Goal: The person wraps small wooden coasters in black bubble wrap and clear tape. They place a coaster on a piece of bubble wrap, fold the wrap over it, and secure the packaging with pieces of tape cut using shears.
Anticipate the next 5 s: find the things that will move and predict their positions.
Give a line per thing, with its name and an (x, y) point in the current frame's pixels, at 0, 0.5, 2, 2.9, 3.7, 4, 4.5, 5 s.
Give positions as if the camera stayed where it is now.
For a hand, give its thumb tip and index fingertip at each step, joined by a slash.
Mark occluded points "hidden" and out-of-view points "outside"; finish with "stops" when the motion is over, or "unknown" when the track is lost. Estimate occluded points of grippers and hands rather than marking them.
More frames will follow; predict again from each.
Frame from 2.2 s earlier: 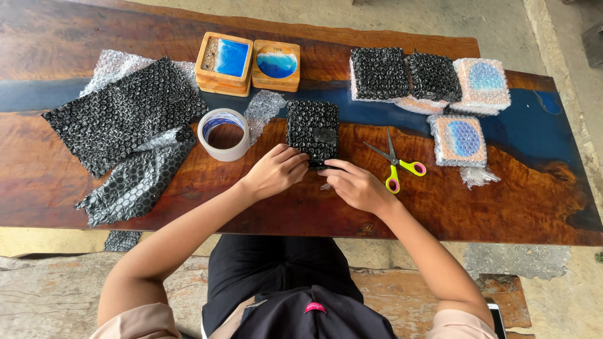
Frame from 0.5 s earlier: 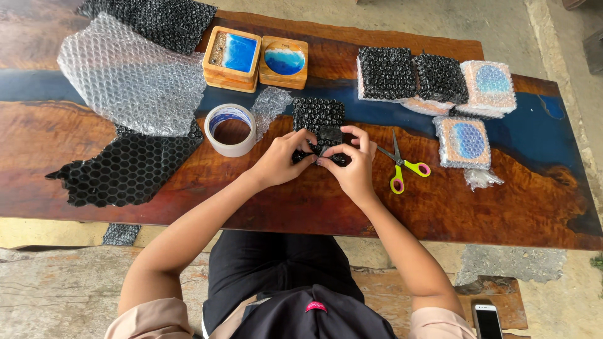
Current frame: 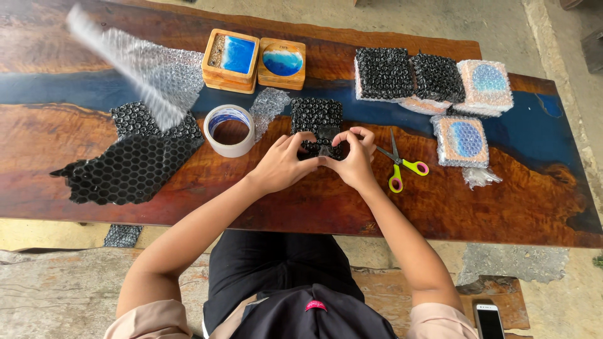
roll of clear tape: (230, 131) (230, 131) (230, 131) (232, 128) (257, 129) (291, 151) (298, 167) (318, 184)
left hand: (319, 163)/(317, 160) (320, 161)/(319, 147) (310, 156)/(314, 146) (254, 151)/(238, 132) (251, 141)/(241, 131) (292, 164)/(283, 154) (300, 183)/(290, 174) (321, 192)/(298, 161)
right hand: (317, 160)/(337, 145) (322, 151)/(328, 148) (321, 138)/(333, 141) (314, 147)/(316, 146) (296, 116)/(287, 113) (299, 150)/(306, 126) (313, 146)/(312, 148) (329, 156)/(328, 163)

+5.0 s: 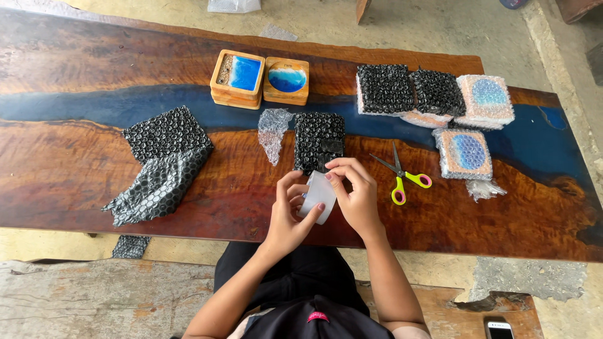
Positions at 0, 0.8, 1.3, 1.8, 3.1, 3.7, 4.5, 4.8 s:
yellow-handled scissors: (400, 174) (400, 174) (400, 174) (400, 174) (400, 174) (404, 180) (374, 188) (365, 181)
left hand: (322, 205)/(299, 175) (328, 200)/(318, 168) (329, 191)/(317, 165) (321, 191)/(307, 174) (339, 209)/(332, 173) (331, 194)/(335, 167) stops
right hand: (329, 170)/(328, 176) (335, 182)/(338, 185) (337, 163)/(340, 167) (325, 159)/(331, 166) (323, 158)/(336, 162) (413, 201)/(416, 180) (388, 231)/(379, 196) (383, 221)/(373, 187)

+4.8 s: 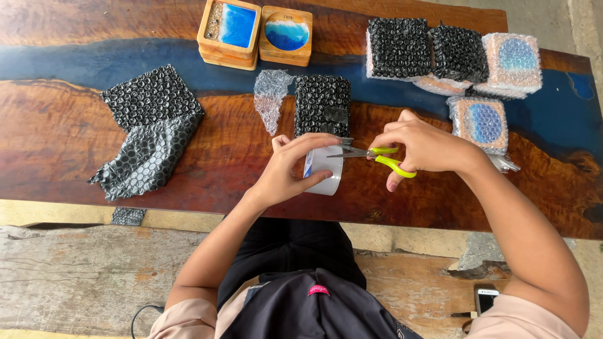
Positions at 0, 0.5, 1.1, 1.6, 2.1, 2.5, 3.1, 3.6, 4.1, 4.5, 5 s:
roll of clear tape: (323, 169) (323, 171) (323, 174) (323, 175) (323, 178) (321, 179) (230, 134) (210, 120) stops
yellow-handled scissors: (369, 154) (363, 155) (365, 156) (385, 135) (408, 148) stops
piece of clear tape: hidden hidden (340, 142) (329, 119) (327, 122) (320, 129) (362, 115) (331, 131) (306, 143) (300, 138) (301, 136)
left hand: (334, 173)/(337, 140) (333, 175)/(337, 142) (333, 181)/(337, 142) (329, 188)/(323, 122) (328, 193)/(319, 126) (327, 196)/(320, 132) (259, 155)/(260, 125) (301, 156)/(299, 134) (294, 135)/(295, 131) (295, 131)/(294, 130) (298, 146)/(295, 132)
right hand: (386, 197)/(377, 159) (380, 196)/(382, 165) (376, 189)/(392, 164) (381, 182)/(393, 142) (380, 128)/(385, 110) (322, 130)/(323, 126) (372, 113)/(375, 114) (336, 124)/(343, 124) (302, 141)/(312, 135) (301, 139)/(313, 134) (299, 148)/(313, 133)

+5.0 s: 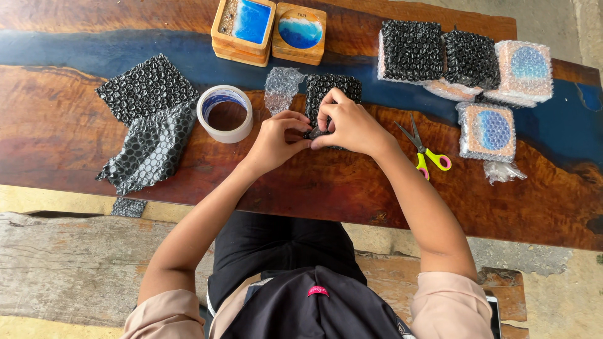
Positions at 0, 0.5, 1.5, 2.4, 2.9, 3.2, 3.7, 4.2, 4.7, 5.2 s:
roll of clear tape: (225, 114) (225, 114) (225, 114) (225, 114) (225, 112) (226, 112) (322, 137) (319, 127) (314, 116) (309, 109)
yellow-handled scissors: (421, 150) (421, 150) (421, 150) (421, 150) (426, 150) (427, 152) (440, 136) (396, 113) (377, 128) (358, 153)
left hand: (310, 144)/(308, 130) (310, 138)/(310, 129) (306, 130)/(312, 125) (308, 133)/(313, 118) (238, 139)/(232, 110) (239, 135)/(238, 124) (315, 159)/(311, 143) (323, 149)/(316, 133) (323, 139)/(314, 126) (321, 124)/(300, 88)
right hand: (312, 146)/(327, 132) (321, 131)/(328, 130) (319, 124)/(334, 115) (322, 131)/(314, 128) (425, 176)/(424, 161) (428, 173)/(432, 159) (434, 158)/(428, 143) (346, 130)/(372, 118) (343, 121)/(363, 125) (332, 140)/(348, 148)

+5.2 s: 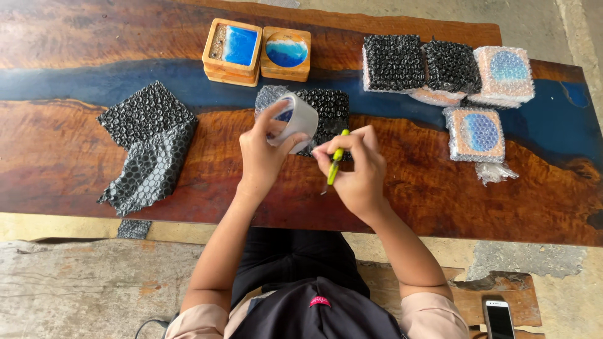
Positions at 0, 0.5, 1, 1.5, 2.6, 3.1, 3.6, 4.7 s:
roll of clear tape: (292, 122) (293, 154) (288, 156) (292, 158) (291, 160) (291, 161) (290, 160) (224, 141)
yellow-handled scissors: (336, 160) (321, 101) (342, 106) (331, 138) (331, 148) (335, 147) (366, 135) (365, 134)
piece of clear tape: hidden hidden hidden hidden hidden (308, 132) (343, 119) (343, 121)
left hand: (306, 136)/(284, 104) (305, 141)/(301, 132) (298, 149)/(292, 113) (304, 156)/(299, 117) (304, 164)/(299, 126) (303, 165)/(298, 125) (300, 165)/(294, 125) (335, 125)/(329, 111)
right hand: (317, 150)/(331, 157) (313, 111)/(324, 100) (334, 149)/(341, 120) (342, 178)/(336, 142) (347, 191)/(341, 161) (344, 184)/(354, 161) (368, 176)/(376, 139) (370, 144)/(377, 122)

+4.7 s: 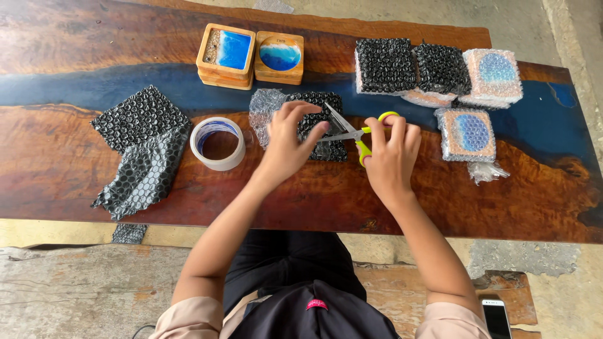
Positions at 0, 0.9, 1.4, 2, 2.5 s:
yellow-handled scissors: (357, 135) (390, 135) (396, 152) stops
piece of clear tape: (336, 122) (331, 121) (339, 132) (360, 133) (347, 145)
left hand: (328, 126)/(321, 113) (326, 116)/(326, 117) (335, 125)/(343, 121) (334, 159)/(335, 145) (332, 155)/(331, 146)
right hand: (363, 145)/(369, 123) (389, 160)/(400, 134) (357, 131)/(352, 123) (362, 137)/(363, 134) (356, 143)/(355, 141)

